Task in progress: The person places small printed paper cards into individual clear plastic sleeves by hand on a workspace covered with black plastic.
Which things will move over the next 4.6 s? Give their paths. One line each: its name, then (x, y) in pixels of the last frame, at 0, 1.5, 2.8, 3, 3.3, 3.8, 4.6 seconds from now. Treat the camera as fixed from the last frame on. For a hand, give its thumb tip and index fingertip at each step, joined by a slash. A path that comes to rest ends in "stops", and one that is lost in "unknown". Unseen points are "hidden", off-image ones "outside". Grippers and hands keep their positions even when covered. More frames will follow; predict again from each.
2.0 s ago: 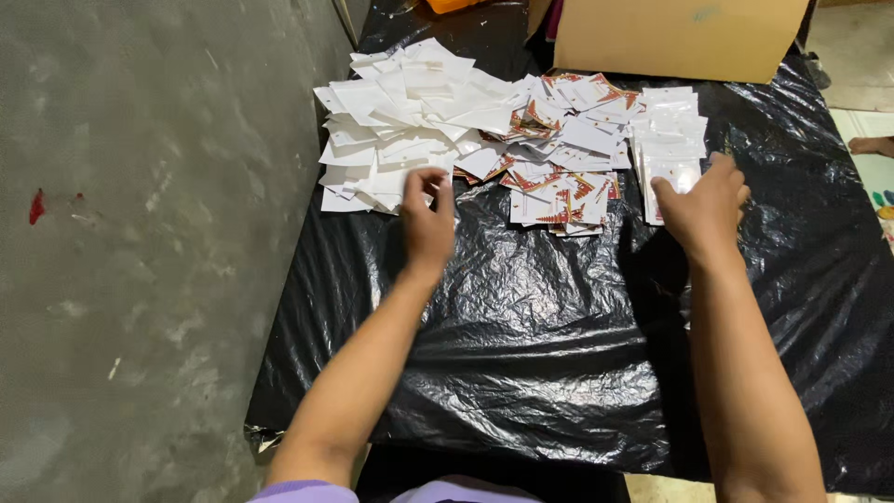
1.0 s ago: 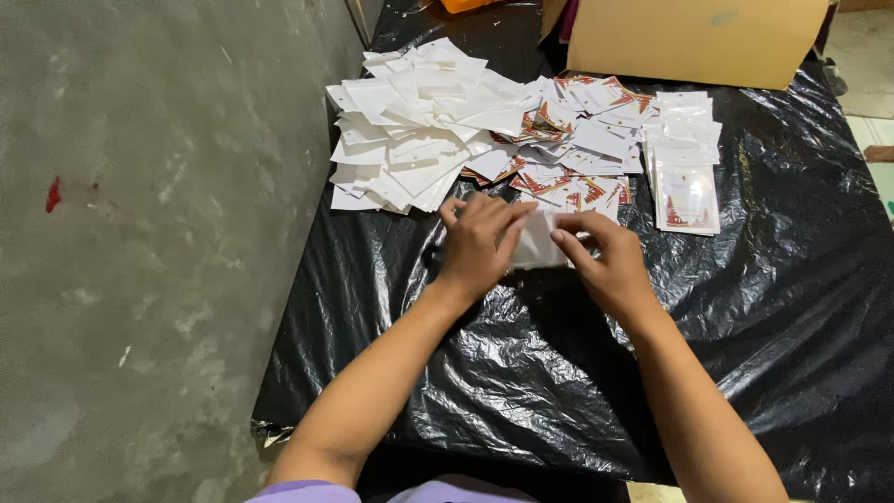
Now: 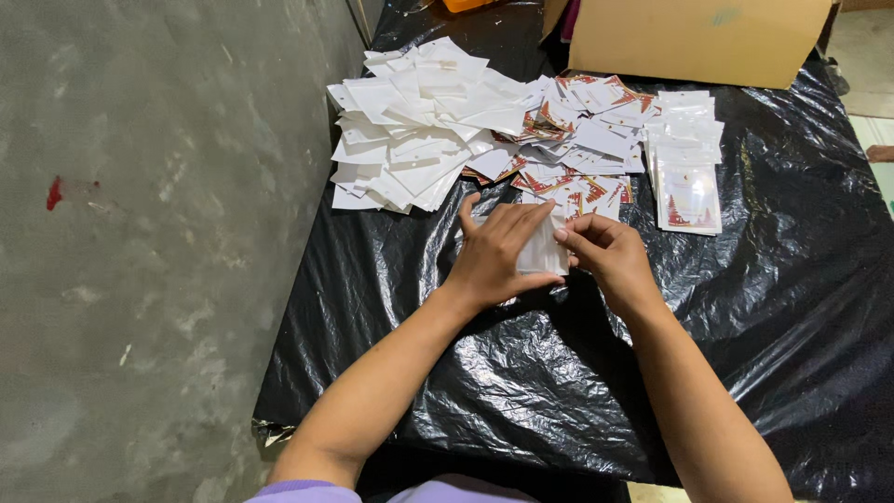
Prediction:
white card with red and gold print: hidden hidden (590, 216) (590, 215) (604, 232) (604, 227) (598, 217)
left hand: (559, 279)/(554, 202) (557, 283)/(560, 223) (538, 267)/(535, 219) stops
right hand: (556, 233)/(559, 233) (554, 266)/(550, 260) (570, 234)/(567, 220) (592, 220)/(582, 215) (626, 208)/(618, 200) (586, 233)/(624, 179) (599, 243)/(611, 202)

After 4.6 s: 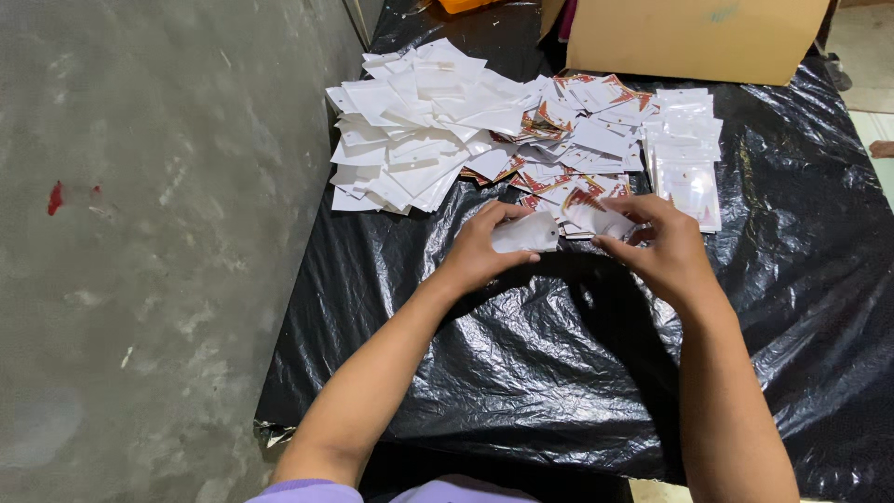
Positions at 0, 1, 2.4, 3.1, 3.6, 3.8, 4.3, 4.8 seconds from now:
white card with red and gold print: (596, 217) (577, 236) (556, 222) (551, 222) (552, 222) (548, 223) (538, 227) (534, 229)
left hand: (536, 263)/(531, 214) (533, 272)/(536, 218) (533, 264)/(534, 198) stops
right hand: (598, 242)/(609, 201) (586, 255)/(577, 226) (586, 224)/(585, 216) (587, 220)/(585, 209) (595, 214)/(593, 223) (591, 214)/(589, 223) (577, 216)/(573, 223) (569, 224)/(567, 229)

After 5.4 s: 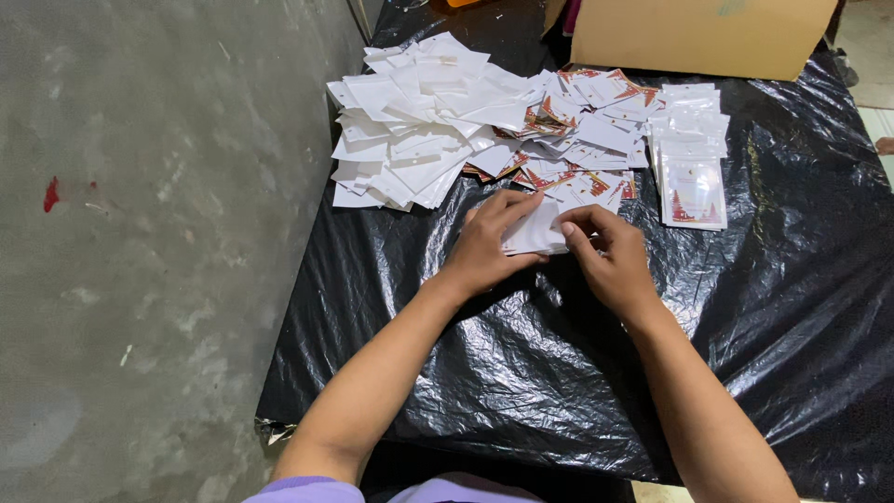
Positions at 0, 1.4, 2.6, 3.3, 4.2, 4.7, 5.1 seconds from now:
clear plastic sleeve with white backing: (529, 231) (530, 234) (546, 255) (549, 254) (517, 220) (709, 174) (699, 182)
white card with red and gold print: (534, 231) (532, 236) (546, 266) (547, 265) (521, 230) (705, 184) (698, 191)
left hand: (540, 262)/(543, 196) (531, 264)/(549, 205) (541, 221)/(541, 230) (528, 218)/(537, 247) (476, 193)/(491, 218) (434, 187)/(435, 176) (433, 199)/(423, 169)
right hand: (566, 224)/(562, 218) (553, 236)/(551, 232) (557, 217)/(548, 219) (579, 220)/(558, 245) (540, 242)/(564, 216) (727, 217)/(725, 186) (704, 216)/(697, 201)

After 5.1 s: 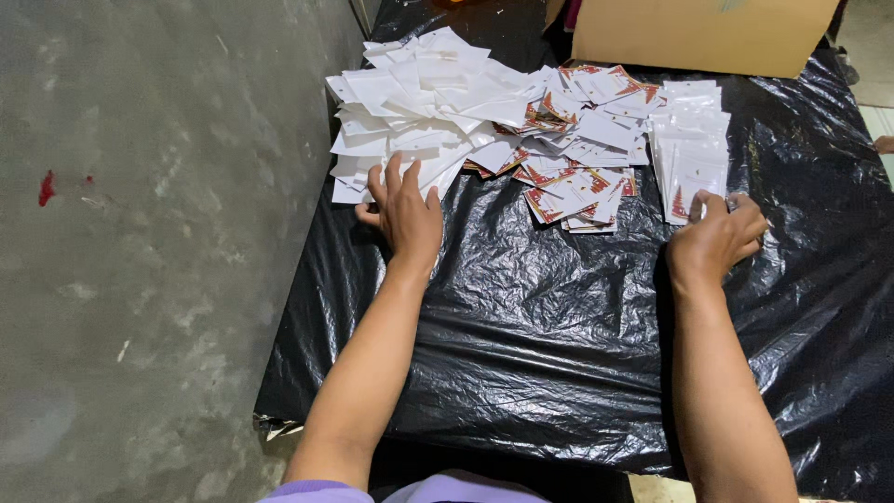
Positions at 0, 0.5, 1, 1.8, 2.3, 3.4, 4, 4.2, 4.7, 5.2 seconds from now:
clear plastic sleeve with white backing: (429, 170) (429, 170) (430, 186) (486, 175) (536, 212) (527, 235) (532, 236) (531, 237) (530, 241) (523, 239)
left hand: (431, 195)/(421, 165) (430, 199)/(414, 172) (426, 187)/(430, 190) (437, 171)/(440, 168) (485, 186)/(491, 190) (570, 276)/(554, 195) (567, 273)/(554, 192) (565, 273)/(554, 193) (560, 273)/(557, 204) (548, 269)/(552, 218)
right hand: (703, 213)/(696, 198) (680, 217)/(689, 199) (671, 213)/(694, 195) (662, 218)/(693, 199) (651, 199)/(677, 179) (560, 229)/(559, 231) (562, 231)/(559, 238) (560, 229)/(558, 235) (582, 241)/(540, 239) (546, 269)/(542, 259)

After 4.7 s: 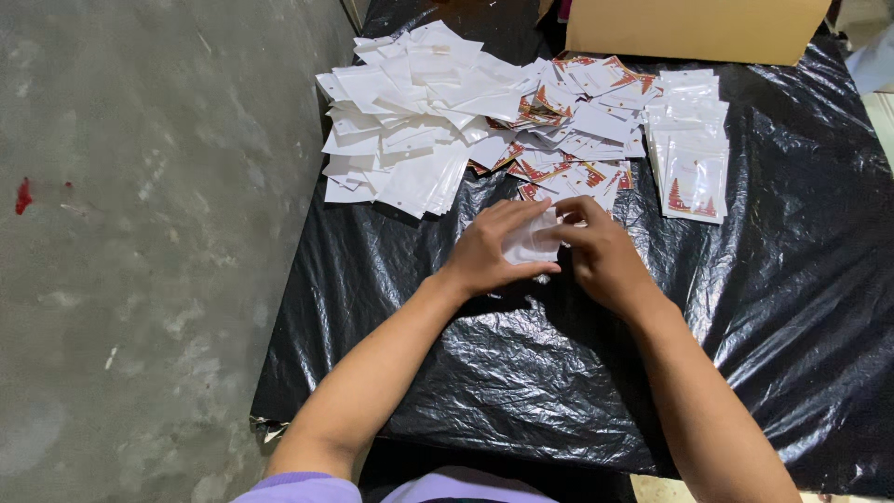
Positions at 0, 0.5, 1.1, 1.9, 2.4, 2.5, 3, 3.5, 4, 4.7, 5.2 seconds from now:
clear plastic sleeve with white backing: (525, 239) (518, 237) (523, 247) (522, 242) (517, 232) (517, 231) (513, 229) stops
white card with red and gold print: hidden hidden hidden (560, 193) (560, 193) (560, 193) (572, 215) (585, 211) (577, 220) (556, 235) (553, 225)
left hand: (556, 270)/(552, 200) (544, 266)/(547, 215) (548, 270)/(555, 229) (537, 271)/(545, 219) (521, 256)/(532, 213) (520, 255)/(531, 213) (516, 251)/(526, 212) (514, 251)/(523, 210) (515, 249)/(523, 205) (517, 261)/(530, 214) (515, 256)/(525, 206)
right hand: (579, 238)/(536, 236) (542, 267)/(538, 257) (537, 278)/(528, 267) (544, 262)/(544, 258) (585, 229)/(569, 191) (573, 244)/(560, 197) (570, 239)/(578, 234) (574, 234)/(594, 184) (564, 236)/(567, 203) (544, 254)/(545, 210) (585, 215)/(587, 203)

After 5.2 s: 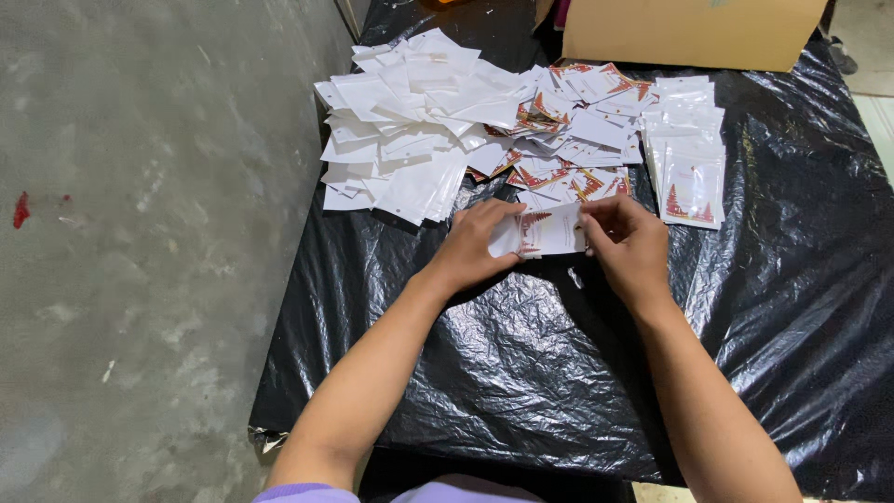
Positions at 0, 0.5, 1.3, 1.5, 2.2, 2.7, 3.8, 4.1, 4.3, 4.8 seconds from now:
clear plastic sleeve with white backing: (508, 235) (515, 238) (519, 238) (519, 239) (524, 240) (527, 234) (535, 270) (534, 268) (530, 267) (522, 257)
white card with red and gold print: (552, 231) (537, 234) (529, 235) (528, 236) (528, 240) (528, 239) (535, 281) (534, 280) (530, 279) (522, 269)
left hand: (514, 262)/(523, 212) (522, 264)/(531, 210) (542, 268)/(542, 205) (543, 269)/(543, 204) (538, 269)/(547, 204) (533, 268)/(536, 184) (539, 222)/(527, 233) (525, 218)/(521, 235) (510, 217)/(517, 236) (494, 207)/(505, 234)
right hand: (583, 221)/(585, 209) (565, 224)/(566, 215) (557, 226)/(562, 220) (551, 229)/(556, 220) (567, 217)/(535, 227) (526, 244)/(524, 224) (549, 222)/(544, 225) (548, 219)/(541, 228) (562, 219)/(545, 238) (548, 223)/(540, 243)

